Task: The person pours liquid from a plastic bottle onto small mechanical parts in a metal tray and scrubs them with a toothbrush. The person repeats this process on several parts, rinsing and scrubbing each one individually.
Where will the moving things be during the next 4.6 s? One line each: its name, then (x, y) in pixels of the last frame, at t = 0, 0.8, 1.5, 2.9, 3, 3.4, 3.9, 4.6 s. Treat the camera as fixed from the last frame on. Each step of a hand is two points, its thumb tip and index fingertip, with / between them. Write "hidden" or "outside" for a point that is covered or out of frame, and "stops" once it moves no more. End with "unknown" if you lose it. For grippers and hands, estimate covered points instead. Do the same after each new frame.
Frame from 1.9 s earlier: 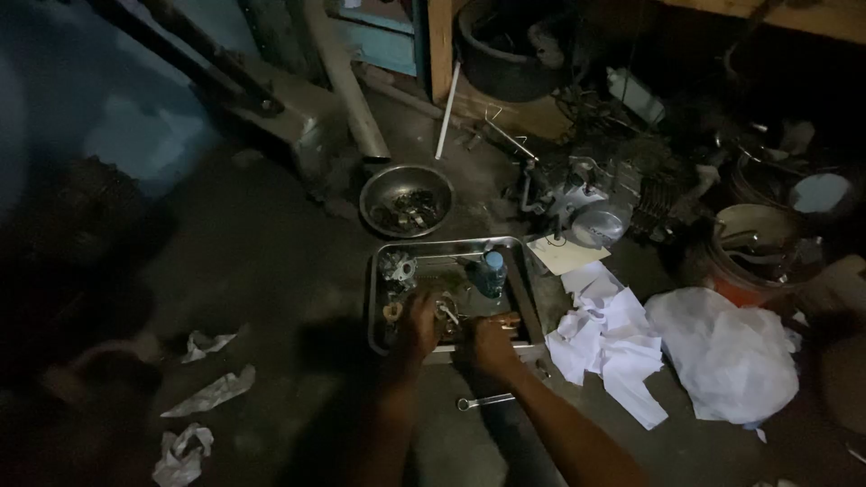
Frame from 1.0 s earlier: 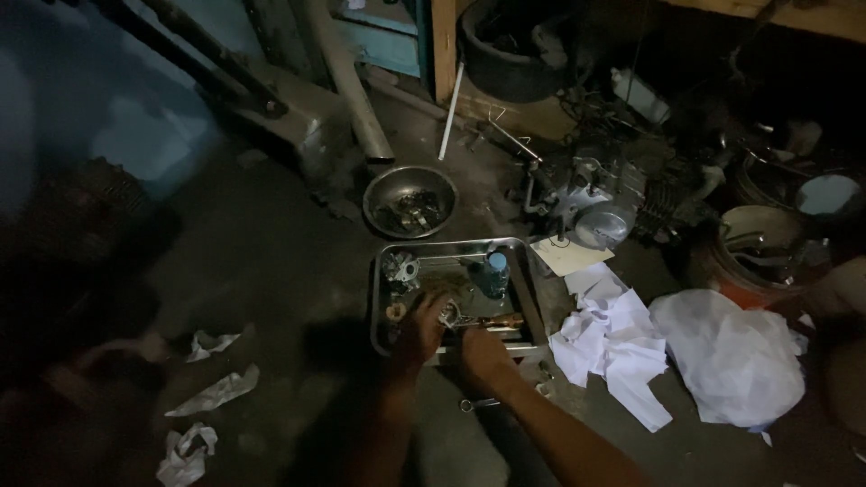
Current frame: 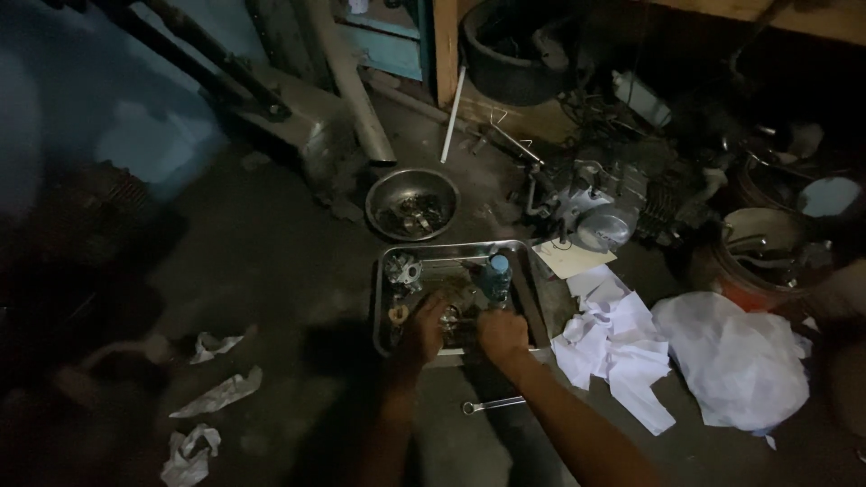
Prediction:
small round metal piston: (448, 318) (450, 316) (446, 313) (442, 311) (438, 308) (439, 297) (441, 287) (446, 294)
green and white toothbrush: hidden hidden (469, 323) (494, 324) (492, 327) (497, 324) (498, 333) (498, 333)
clear plastic bottle with blue cap: (497, 279) (497, 279) (497, 279) (497, 279) (497, 279) (497, 279) (499, 278) (494, 255)
left hand: (438, 321)/(452, 303) (450, 300)/(449, 290) (438, 322)/(450, 296) (450, 322)/(440, 296) (445, 323)/(433, 299) (450, 313)/(425, 285) (454, 301)/(437, 279) (459, 309)/(445, 284)
right hand: (493, 324)/(494, 337) (454, 347)/(464, 351) (478, 333)/(480, 340) (514, 329)/(520, 345) (517, 332)/(520, 343) (509, 322)/(519, 320) (529, 270)/(499, 275) (489, 248)/(487, 262)

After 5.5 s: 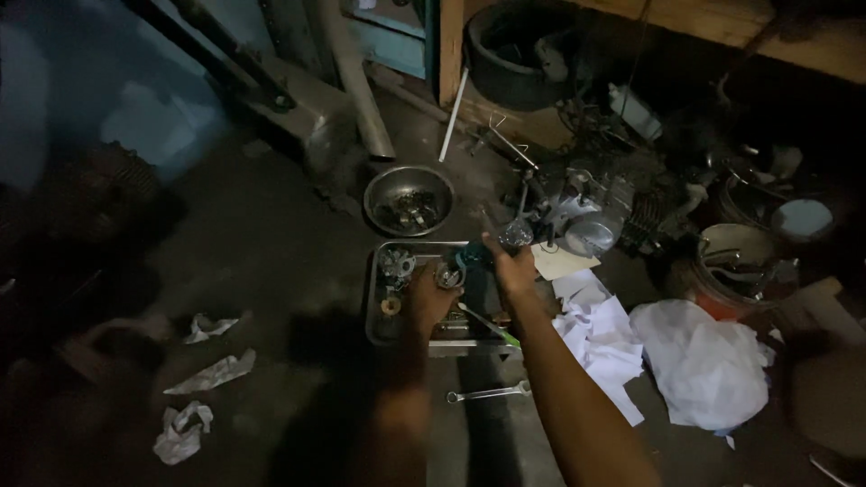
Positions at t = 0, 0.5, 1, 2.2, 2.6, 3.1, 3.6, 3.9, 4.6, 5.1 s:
left hand: (461, 292)/(444, 268) (464, 294)/(443, 265) (458, 296)/(445, 265) (461, 292)/(445, 262) (460, 290)/(439, 262) (456, 288)/(439, 258) (454, 287)/(440, 258) (448, 289)/(442, 260) (447, 283)/(444, 257) (444, 283)/(442, 254)
right hand: (482, 234)/(504, 235) (472, 231)/(490, 226) stops

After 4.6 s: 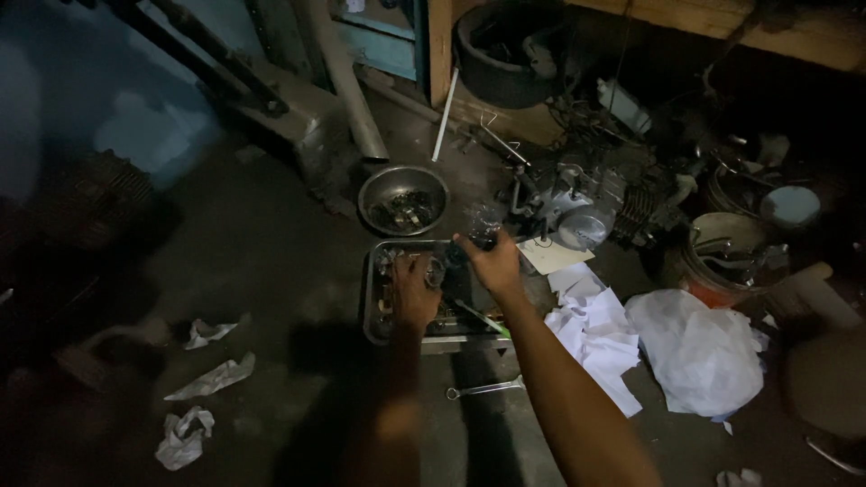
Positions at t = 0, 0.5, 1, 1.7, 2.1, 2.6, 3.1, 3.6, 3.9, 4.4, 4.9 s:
left hand: (436, 283)/(432, 257) (433, 283)/(429, 254) (444, 279)/(423, 252) (448, 275)/(425, 258) (442, 280)/(425, 252) (444, 276)/(422, 251) (445, 271)/(417, 254) (438, 267)/(409, 259) (424, 256)/(429, 273) (416, 261)/(432, 283) (407, 256)/(430, 268)

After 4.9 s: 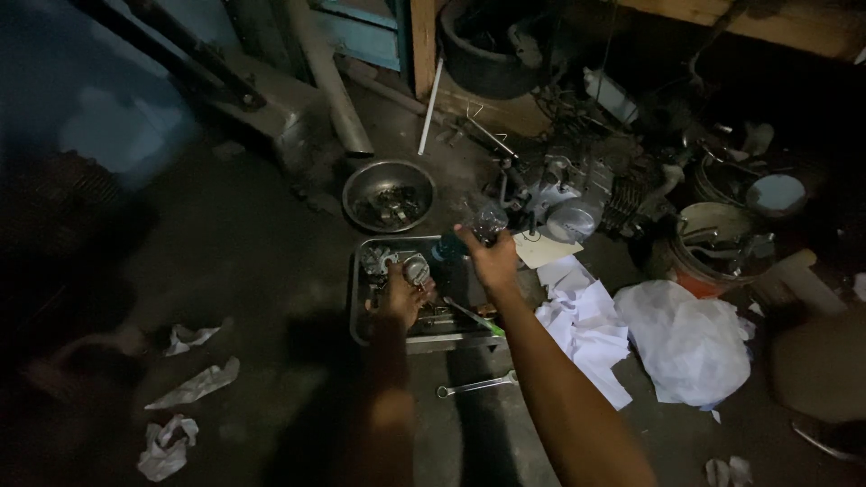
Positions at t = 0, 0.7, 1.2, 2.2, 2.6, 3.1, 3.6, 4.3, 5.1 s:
left hand: (394, 254)/(418, 266) (413, 261)/(417, 268) (438, 278)/(418, 266) (439, 275)/(418, 257) (422, 267)/(423, 255) (422, 260)/(430, 267) (433, 267)/(432, 271) (436, 287)/(424, 259) (434, 287)/(420, 260)

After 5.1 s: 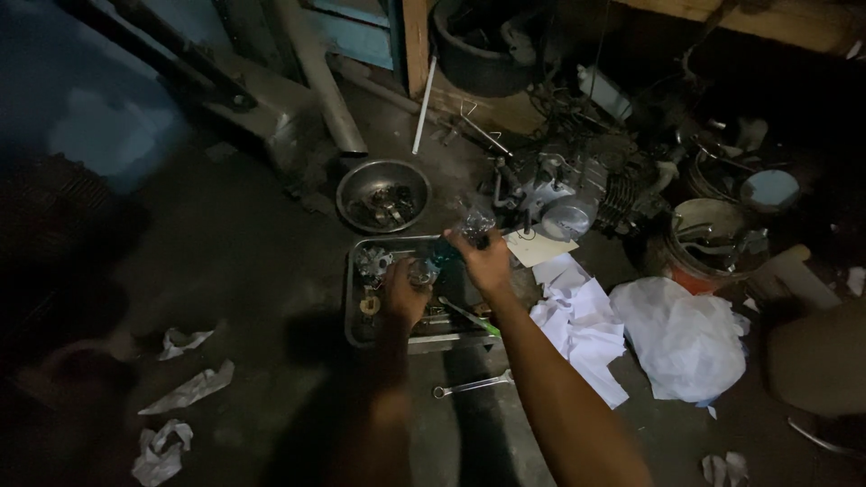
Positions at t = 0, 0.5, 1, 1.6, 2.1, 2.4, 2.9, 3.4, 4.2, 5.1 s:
small round metal piston: (422, 273) (425, 276) (427, 282) (432, 284) (434, 280) (433, 279) (430, 278) (427, 275) (419, 288) (419, 291)
left hand: (430, 287)/(416, 261) (428, 292)/(420, 262) (432, 293)/(422, 268) (431, 298)/(423, 272) (437, 295)/(425, 272) (440, 292)/(427, 272) (436, 291)/(425, 262) (434, 288)/(419, 265) (415, 278)/(410, 284) (423, 290)/(416, 288)
right hand: (446, 231)/(463, 227) (451, 230)/(469, 229) (447, 233)/(464, 229) (444, 238)/(459, 230) (446, 237)/(460, 228) (449, 238)/(460, 229) (448, 235)/(464, 229) (447, 237)/(459, 229) (478, 240)/(489, 231) (451, 245)/(465, 230)

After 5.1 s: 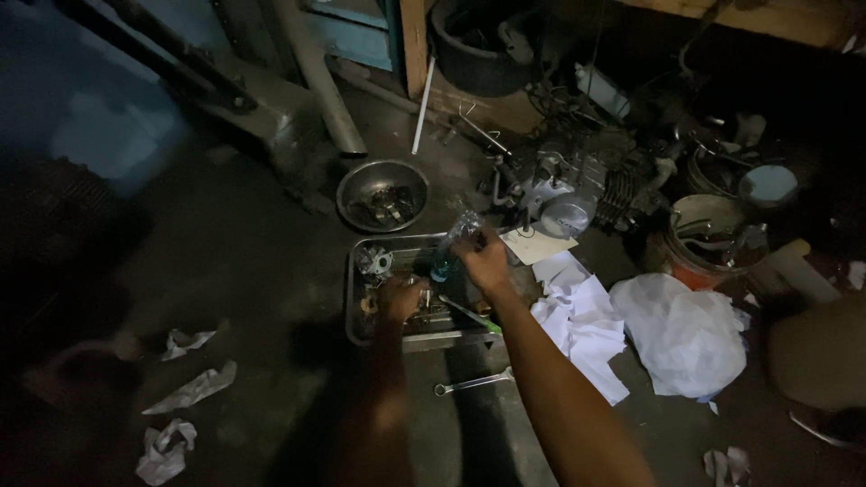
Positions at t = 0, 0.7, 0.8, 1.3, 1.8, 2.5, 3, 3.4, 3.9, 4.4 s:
left hand: (423, 289)/(416, 288) (434, 288)/(432, 286) (437, 287)/(439, 286) (439, 287)/(434, 286) (437, 289)/(424, 269) (429, 273)/(417, 264) (425, 289)/(422, 269) (431, 272)/(424, 263) (423, 292)/(423, 265) (433, 289)/(423, 269)

